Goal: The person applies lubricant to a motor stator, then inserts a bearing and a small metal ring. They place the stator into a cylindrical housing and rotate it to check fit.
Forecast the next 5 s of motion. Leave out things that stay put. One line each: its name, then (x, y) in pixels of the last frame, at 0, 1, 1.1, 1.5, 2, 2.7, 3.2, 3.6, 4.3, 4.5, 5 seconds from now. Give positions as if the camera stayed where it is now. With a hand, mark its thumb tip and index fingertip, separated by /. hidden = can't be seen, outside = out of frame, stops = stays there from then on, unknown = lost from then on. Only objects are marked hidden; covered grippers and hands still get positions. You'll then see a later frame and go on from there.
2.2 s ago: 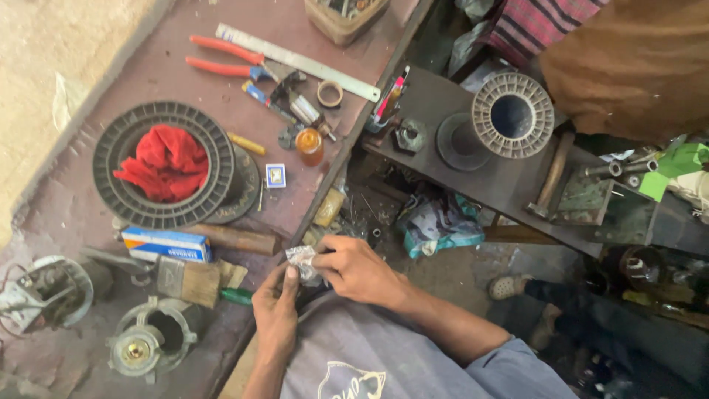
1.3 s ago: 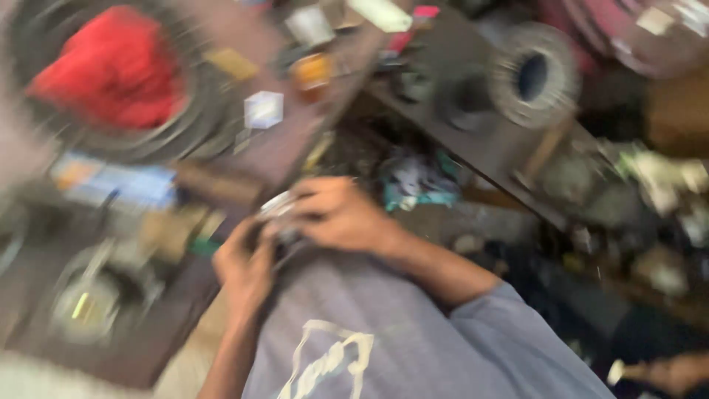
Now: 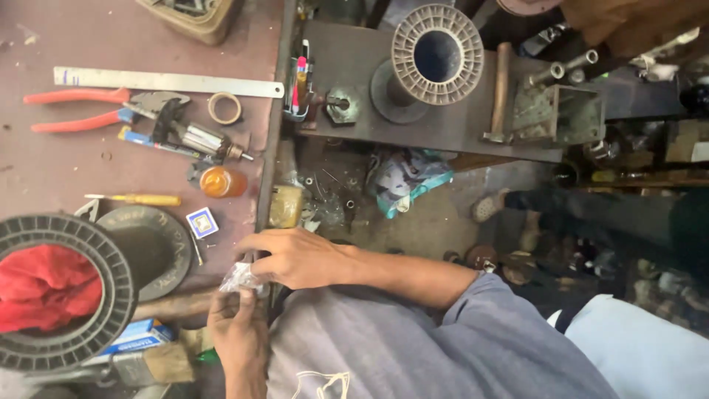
small clear plastic bag: (240, 278) (192, 277) (177, 277) (150, 262) (150, 262) (150, 262) (150, 262) (167, 242) (207, 215) (208, 214) (207, 204)
small silver screw: hidden hidden hidden hidden (208, 329) (228, 324) (232, 314) (230, 312) (223, 310) stops
left hand: (239, 291)/(231, 279) (214, 289)/(208, 268) (210, 291)/(202, 269) (224, 305)/(221, 293) (208, 344)/(205, 325) (224, 337)/(234, 322) (229, 327)/(238, 316) (227, 324)/(235, 313) (221, 323)/(230, 311) stops
right hand: (258, 281)/(250, 275) (214, 262)/(205, 255) (206, 252)/(198, 245) (178, 216)/(164, 213) (207, 322)/(196, 323) (232, 324)/(221, 316) (221, 200)/(219, 182) (204, 216)/(200, 204) (209, 197)/(202, 185) (213, 214)/(188, 183) (225, 214)/(200, 170)

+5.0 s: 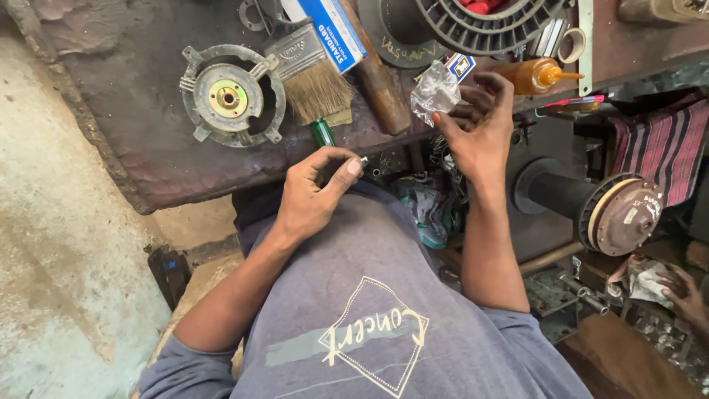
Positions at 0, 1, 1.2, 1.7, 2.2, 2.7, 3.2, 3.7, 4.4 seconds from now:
small clear plastic bag: (435, 93) (442, 74) (455, 66) stops
cylindrical metal motor housing: (233, 96) (233, 96) (233, 96) (233, 96) (233, 96) (238, 115) (240, 111) stops
small silver screw: (363, 160) (364, 158) (363, 157) (362, 162) (297, 149) (215, 119) (202, 117) hidden hidden
left hand: (356, 166)/(357, 164) (355, 164)/(359, 163) (351, 161)/(359, 162) (353, 163)/(362, 162) (202, 174)/(193, 162) (221, 150)/(191, 118) (220, 139)/(188, 110) (221, 138)/(186, 108) (223, 144)/(186, 113)
right hand: (435, 115)/(477, 76) (469, 70)/(482, 57) (485, 62)/(501, 44) (365, 168)/(367, 151) (310, 155)/(309, 138) (231, 129)/(214, 112) (220, 122)/(202, 107) (220, 124)/(188, 108) (216, 130)/(182, 123)

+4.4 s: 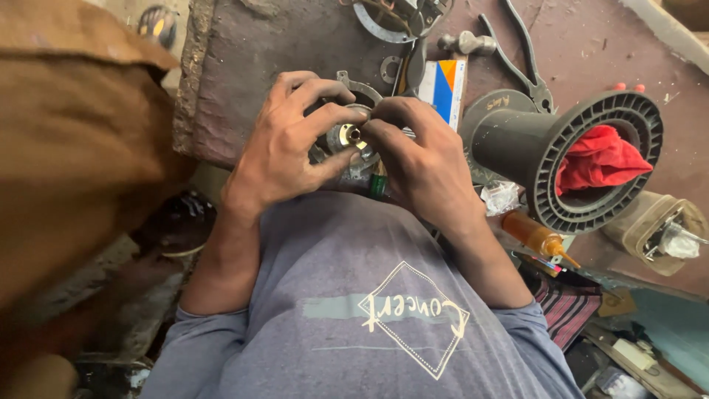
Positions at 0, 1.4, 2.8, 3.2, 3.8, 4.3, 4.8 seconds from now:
right hand: (375, 144)/(366, 125) (369, 162)/(369, 127) (368, 139)/(372, 125) (372, 139)/(373, 123) (373, 152)/(367, 124) (369, 142)/(371, 125) (367, 144)/(371, 129)

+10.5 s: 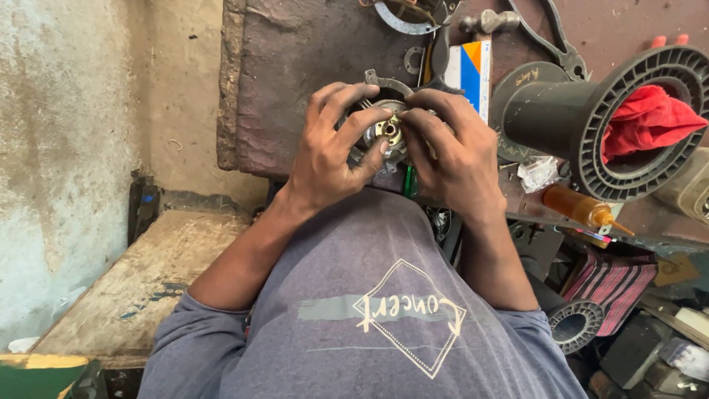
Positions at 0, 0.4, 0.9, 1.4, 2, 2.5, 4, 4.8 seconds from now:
cylindrical metal motor housing: (384, 122) (384, 121) (383, 119) (391, 136) (394, 139) (400, 205) (395, 213) (389, 214)
left hand: (385, 141)/(385, 109) (386, 141)/(385, 109) (383, 139)/(383, 107) (361, 149)/(398, 128) (381, 151)/(410, 133) (382, 168)/(410, 141) (373, 195)/(385, 178) (368, 203)/(378, 182)
right hand: (404, 128)/(407, 111) (401, 124)/(405, 108) (402, 132)/(403, 108) (427, 146)/(426, 120) (419, 154)/(429, 124) (437, 173)/(435, 148) (424, 157)/(416, 165) (413, 156)/(405, 166)

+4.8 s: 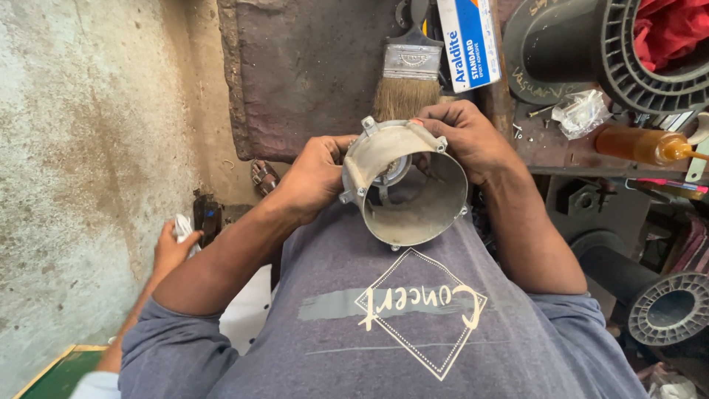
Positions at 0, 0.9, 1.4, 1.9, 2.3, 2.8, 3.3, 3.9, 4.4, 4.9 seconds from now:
cylindrical metal motor housing: (404, 184) (403, 181) (411, 183) (412, 180) (408, 180) (393, 154) (352, 116) (359, 116) (366, 112) (367, 113)
left hand: (377, 173)/(386, 153) (383, 166)/(390, 141) (383, 166)/(392, 131) (382, 164)/(390, 132) (380, 165)/(388, 137) (360, 130)/(364, 85) (346, 134)/(364, 111) (362, 115)/(361, 100) (362, 110)/(370, 94) (368, 110)/(373, 96)
right hand: (419, 121)/(414, 133) (428, 126)/(421, 134) (432, 125)/(425, 130) (428, 122)/(420, 132) (422, 127)/(415, 139) (439, 93)/(423, 91) (387, 122)/(390, 97) (392, 124)/(396, 96) (395, 123)/(402, 94) (395, 123)/(402, 95)

